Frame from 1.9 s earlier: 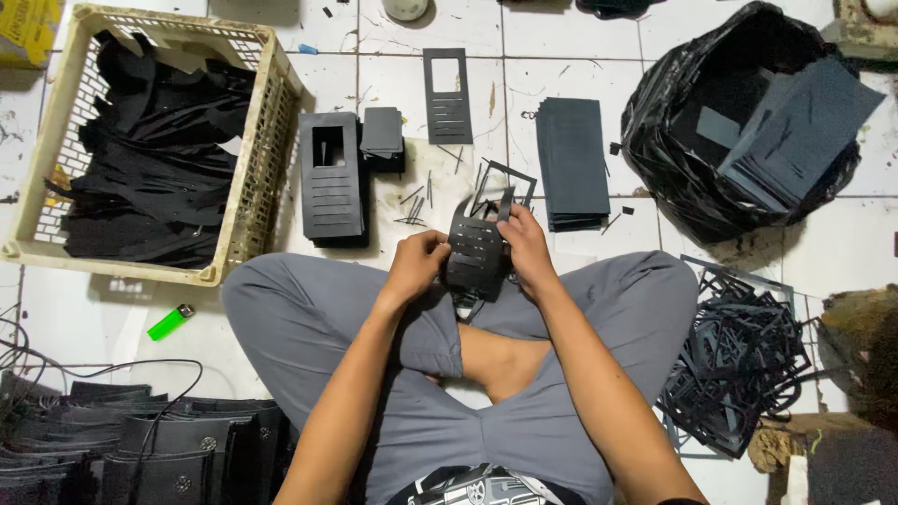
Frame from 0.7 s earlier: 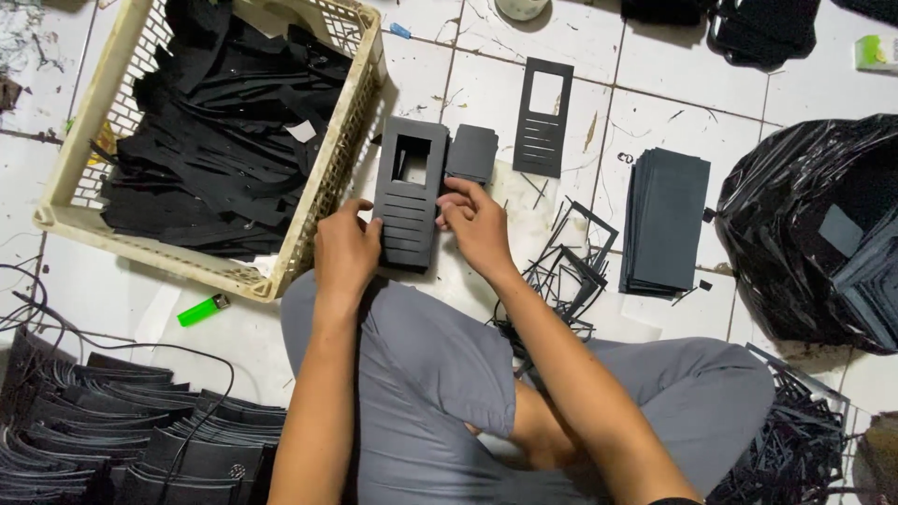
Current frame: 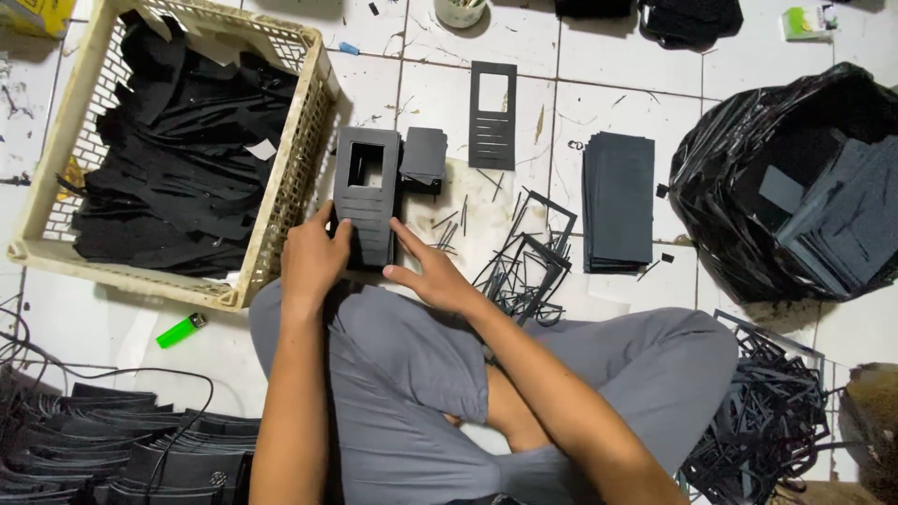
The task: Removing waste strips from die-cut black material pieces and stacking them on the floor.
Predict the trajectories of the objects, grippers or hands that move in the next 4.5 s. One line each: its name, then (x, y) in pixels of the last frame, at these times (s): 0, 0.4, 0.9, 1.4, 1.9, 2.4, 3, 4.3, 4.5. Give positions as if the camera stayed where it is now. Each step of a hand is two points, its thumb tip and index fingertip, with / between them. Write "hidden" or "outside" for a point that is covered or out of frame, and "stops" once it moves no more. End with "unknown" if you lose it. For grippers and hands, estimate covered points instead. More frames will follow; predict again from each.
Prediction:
black slotted panel with window: (620, 199) (620, 199) (620, 199) (632, 201) (654, 200) (611, 278) (505, 284) stops
small black rectangular cutout: hidden hidden hidden hidden hidden hidden (499, 269) (431, 159) (431, 159)
left hand: (341, 222)/(324, 207) (373, 232)/(379, 218) (607, 273)/(611, 255) (618, 261)/(625, 252) (642, 247)/(641, 243) (618, 226)/(625, 229) (477, 251)/(481, 248) (478, 246)/(493, 253) (477, 242)/(493, 243)
right hand: (385, 271)/(392, 220) (509, 279)/(502, 259) (659, 265)/(654, 254) (668, 261)/(654, 255) (688, 247)/(678, 239) (723, 286)/(632, 236) (529, 258)/(531, 238) (458, 161)/(469, 144) (495, 180)/(503, 169)

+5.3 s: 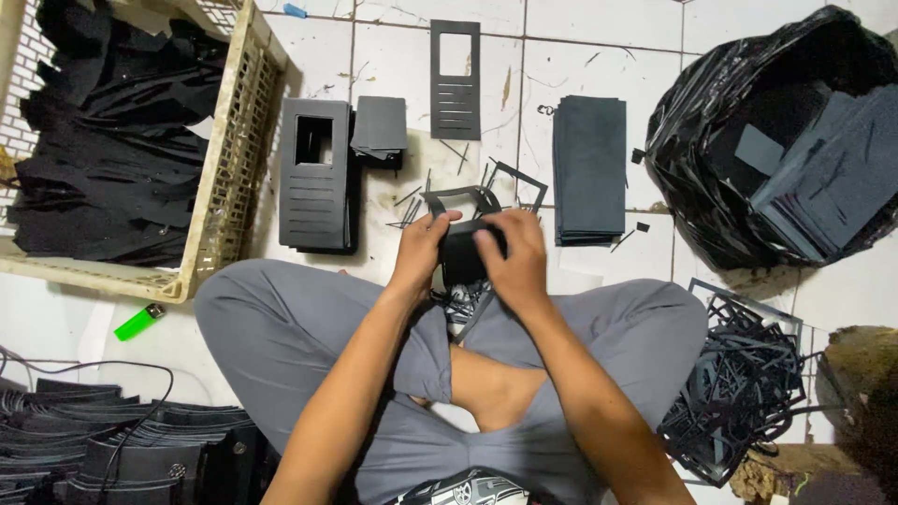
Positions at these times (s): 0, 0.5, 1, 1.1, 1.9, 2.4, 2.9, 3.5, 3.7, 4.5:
left hand: (442, 218)/(456, 213) (458, 218)/(462, 218) (458, 220)/(460, 214) (458, 218)/(460, 214) (472, 232)/(471, 233) (471, 235)/(469, 232) (475, 247)/(473, 243) (470, 229)/(467, 228) (468, 226)/(465, 226) (456, 213)/(453, 218)
right hand: (477, 233)/(483, 219) (477, 226)/(477, 220) (479, 233)/(481, 230) (481, 230)/(497, 216) (473, 246)/(472, 249) (469, 246)/(468, 246) (476, 261)/(477, 263) (482, 244)/(477, 239) (480, 240)/(475, 235) (506, 220)/(491, 228)

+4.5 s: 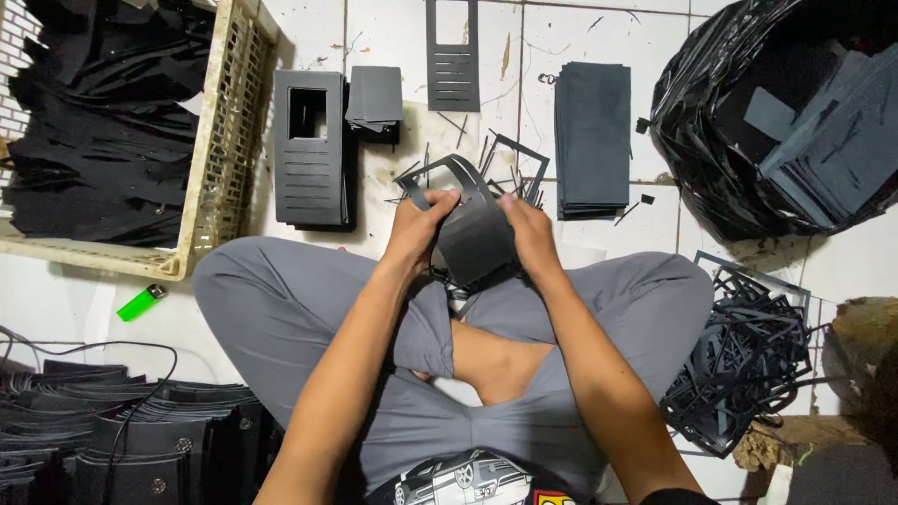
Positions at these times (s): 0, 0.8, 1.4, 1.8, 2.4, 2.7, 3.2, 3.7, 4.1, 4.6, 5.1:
black slotted panel with window: (467, 217) (475, 215) (471, 207) (473, 214) (471, 200) (469, 202) (465, 203) (467, 204) (471, 202) (471, 212) (471, 217)
left hand: (456, 195)/(454, 200) (465, 206)/(463, 216) (477, 209)/(473, 213) (470, 209)/(464, 217) (464, 203)/(462, 202) (466, 205)/(465, 200) (463, 211)/(462, 201) (472, 210)/(468, 209) (472, 206)/(470, 202) (478, 216)/(471, 212) (473, 219)/(468, 221)
right hand: (508, 202)/(492, 210) (478, 222)/(483, 221) (479, 220)/(483, 220) (478, 222)/(483, 224) (478, 217)/(518, 165) (471, 216)/(478, 207) (469, 226)/(468, 215) (472, 217)/(471, 217) (473, 223)/(485, 197) (476, 227)/(478, 227) (471, 231)/(477, 235)

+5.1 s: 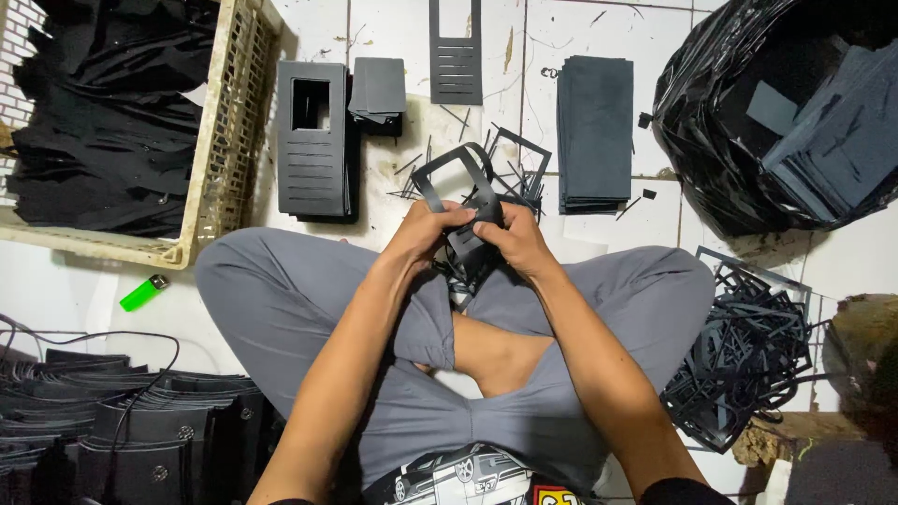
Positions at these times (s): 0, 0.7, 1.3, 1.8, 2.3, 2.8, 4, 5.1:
black slotted panel with window: (470, 213) (468, 220) (471, 226) (468, 213) (479, 196) (476, 205) (484, 202) (472, 214)
right hand: (470, 227)/(476, 230) (464, 228)/(474, 234) (472, 233)/(475, 233) (478, 229)/(473, 218) (484, 214)/(536, 166) (481, 215)/(479, 214) (492, 210)/(490, 211) (475, 232)/(477, 230)

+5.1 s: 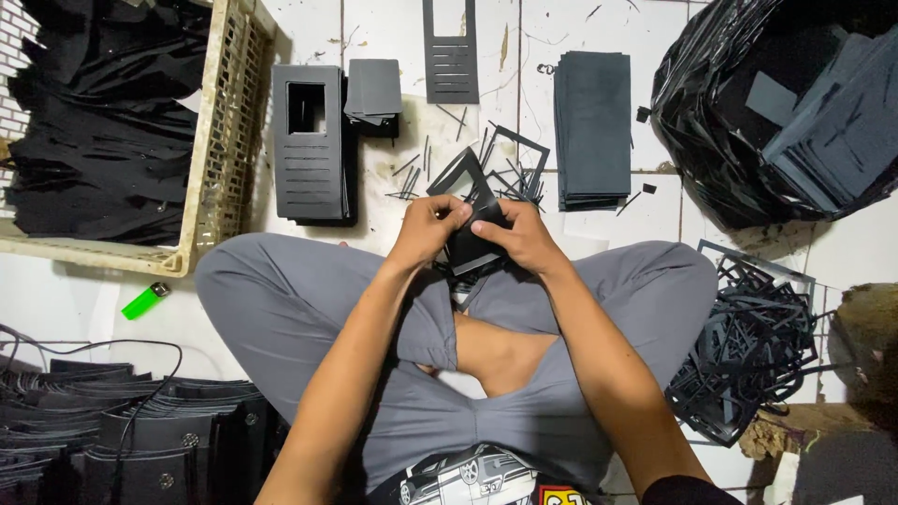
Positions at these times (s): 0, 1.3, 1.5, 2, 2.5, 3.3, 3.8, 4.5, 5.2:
black slotted panel with window: (470, 210) (470, 206) (470, 204) (471, 206) (472, 213) (474, 201) (473, 199) (477, 194) (466, 190)
right hand: (473, 228)/(476, 227) (475, 225)/(474, 221) (477, 219)/(477, 216) (477, 230)/(477, 230) (477, 230)/(479, 230) (478, 212)/(474, 210) (484, 202)/(479, 201) (481, 205)/(482, 201) (467, 197)/(472, 198)

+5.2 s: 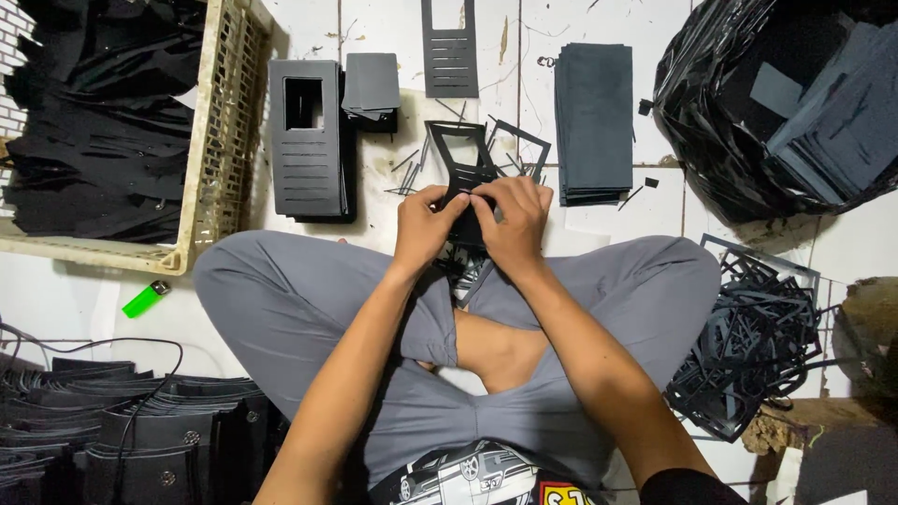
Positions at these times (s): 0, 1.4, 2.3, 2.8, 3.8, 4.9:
left hand: (464, 199)/(462, 199) (473, 196)/(470, 166) (475, 201)/(467, 202) (466, 208)/(467, 213) (478, 205)/(474, 197) (449, 195)/(452, 197)
right hand: (466, 194)/(471, 194) (489, 197)/(487, 195) (475, 213)/(474, 211) (475, 220)/(476, 222) (485, 205)/(477, 203) (472, 201)/(478, 187)

